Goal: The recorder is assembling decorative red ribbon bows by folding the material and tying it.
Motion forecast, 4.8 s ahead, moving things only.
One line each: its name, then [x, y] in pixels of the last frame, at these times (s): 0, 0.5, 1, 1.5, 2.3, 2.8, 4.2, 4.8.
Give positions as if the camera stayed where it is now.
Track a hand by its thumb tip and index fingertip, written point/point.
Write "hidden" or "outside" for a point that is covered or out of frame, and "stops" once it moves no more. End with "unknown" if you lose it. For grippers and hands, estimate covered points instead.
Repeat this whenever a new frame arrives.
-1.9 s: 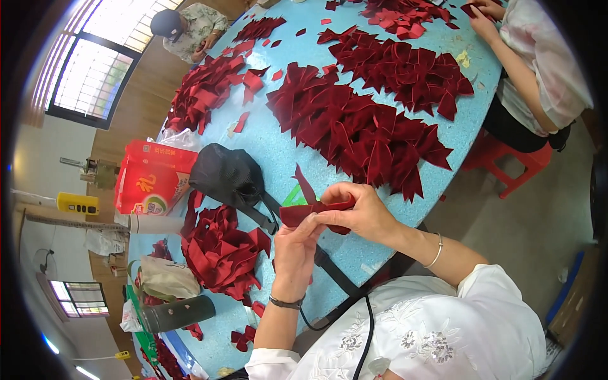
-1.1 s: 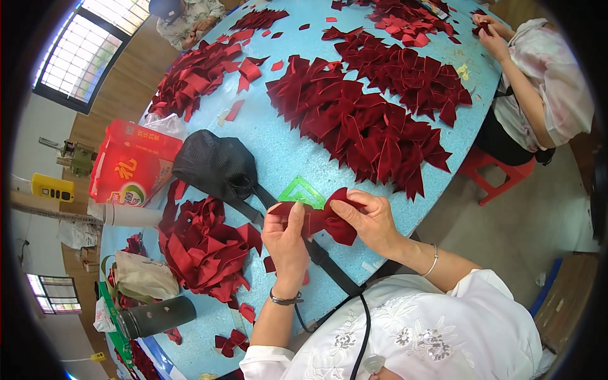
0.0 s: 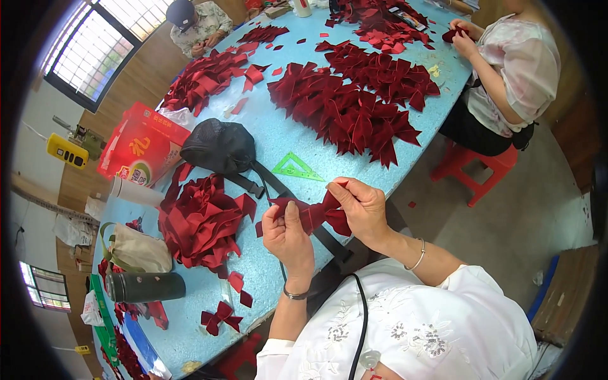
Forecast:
dark red ribbon bow: [319, 212] [312, 211] [314, 212] [315, 213] [325, 214] [315, 232] [324, 213] [329, 196]
left hand: [290, 206]/[283, 203] [282, 205]/[279, 203] [288, 209]/[283, 202] [286, 207]/[284, 202] [297, 207]/[293, 198] [294, 209]/[294, 195] [311, 209]/[314, 202] [299, 190]/[304, 186]
right hand: [332, 188]/[330, 186] [328, 192]/[324, 194] [328, 189]/[330, 190] [332, 188]/[332, 188] [333, 187]/[331, 187] [346, 178]/[345, 173] [332, 206]/[332, 200] [338, 191]/[338, 185]

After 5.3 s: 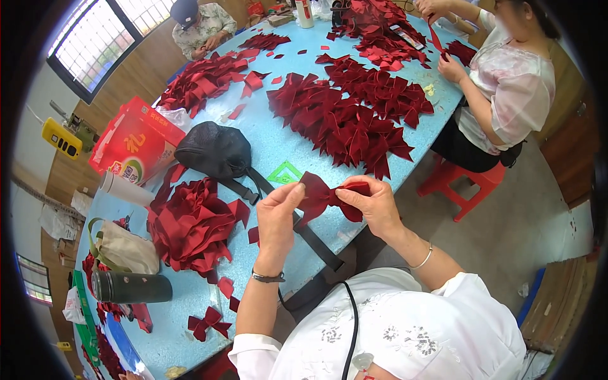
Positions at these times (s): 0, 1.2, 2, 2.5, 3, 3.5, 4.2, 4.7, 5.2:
dark red ribbon bow: [331, 197] [336, 178] [339, 178] [341, 175] [353, 164] [377, 180] [355, 88] [348, 93] hidden
left hand: [299, 189]/[300, 179] [341, 206]/[341, 197] [345, 204]/[345, 197] [343, 192]/[341, 189] [359, 218]/[355, 210] [348, 175]/[349, 172] [340, 97]/[339, 99] [323, 104]/[314, 103] [319, 268]/[320, 265]
right hand: [341, 193]/[340, 187] [351, 174]/[349, 170] [351, 175]/[350, 169] [353, 173]/[353, 167] [364, 162]/[363, 157] [384, 169]/[381, 165] [358, 81]/[357, 82] [368, 71]/[377, 68] [337, 186]/[338, 186]

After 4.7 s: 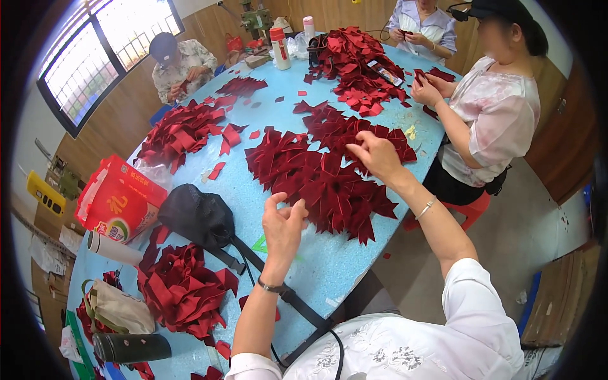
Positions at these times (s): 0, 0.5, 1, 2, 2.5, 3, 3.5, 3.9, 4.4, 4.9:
left hand: [301, 202]/[292, 198] [309, 364]/[309, 361] outside [175, 370]/[160, 364] outside/[160, 376] outside/[157, 378] outside outside outside outside
right hand: [348, 150]/[359, 143] [320, 299]/[321, 297] outside/[238, 379] outside [175, 372]/[167, 370] [168, 377]/[164, 376] outside outside outside outside

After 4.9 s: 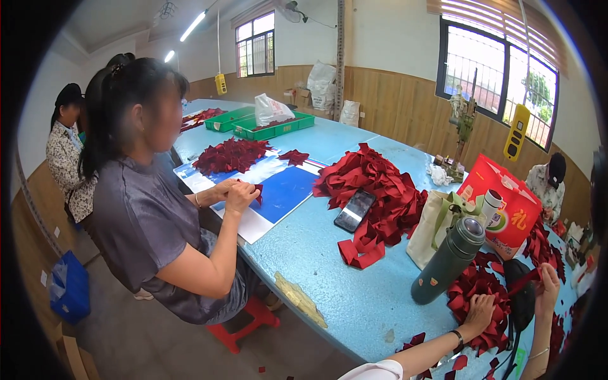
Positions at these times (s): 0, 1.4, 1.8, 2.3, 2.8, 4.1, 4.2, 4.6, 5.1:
long red ribbon strip: [523, 281] [541, 301] [538, 308] [550, 293] [562, 302] [560, 317] [561, 316] hidden hidden
left hand: [490, 307]/[495, 293] [528, 303]/[532, 289] [536, 312]/[538, 304] [536, 279]/[539, 273] [530, 278]/[532, 274] [516, 310]/[517, 307] [516, 307]/[517, 305] [545, 308]/[545, 310] unknown
right hand: [546, 268]/[545, 263] [553, 292]/[551, 300] [546, 301]/[547, 301] [562, 300]/[558, 304] unknown

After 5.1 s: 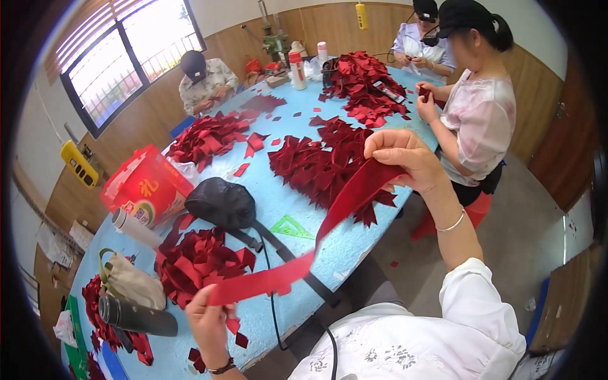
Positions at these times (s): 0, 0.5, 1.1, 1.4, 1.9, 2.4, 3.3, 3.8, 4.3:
long red ribbon strip: [313, 252] [361, 252] [319, 289] [268, 291] [267, 293] [281, 287] [327, 272] [329, 275] [316, 279]
left hand: [217, 295]/[224, 288] [345, 317]/[350, 284] [333, 293]/[339, 291] [267, 278]/[270, 270] [234, 277]/[248, 271] [248, 279]/[253, 269] [311, 263]/[316, 260] [329, 276]/[337, 272] [318, 280]/[327, 279]
right hand: [377, 154]/[371, 158] [371, 208]/[360, 209] [323, 259]/[307, 256] [293, 290]/[285, 287] [292, 292]/[289, 293] [301, 286]/[297, 286] [329, 265]/[315, 263] [330, 263]/[315, 260] [323, 269]/[310, 270]

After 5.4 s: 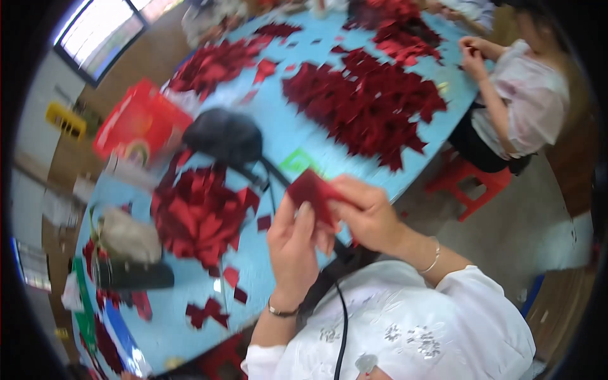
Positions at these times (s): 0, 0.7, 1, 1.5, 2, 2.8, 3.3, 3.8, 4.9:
long red ribbon strip: [315, 195] [309, 215] [321, 206] [354, 198] [333, 231] [315, 233] [329, 233] [341, 240] [335, 249]
left hand: [306, 205]/[313, 183] [316, 231]/[301, 200] [335, 222]/[308, 193] [301, 215]/[307, 202] [312, 234]/[316, 226] [296, 234]/[301, 231] [309, 231]/[312, 236] [327, 237]/[332, 235] [317, 245]/[325, 247]
right hand: [331, 208]/[319, 197] [323, 213]/[309, 208] [344, 203]/[333, 200] [361, 197]/[356, 195] [347, 234]/[344, 230] [331, 234]/[333, 230] [348, 231]/[348, 229] [356, 238]/[360, 235] [349, 240]/[342, 245]

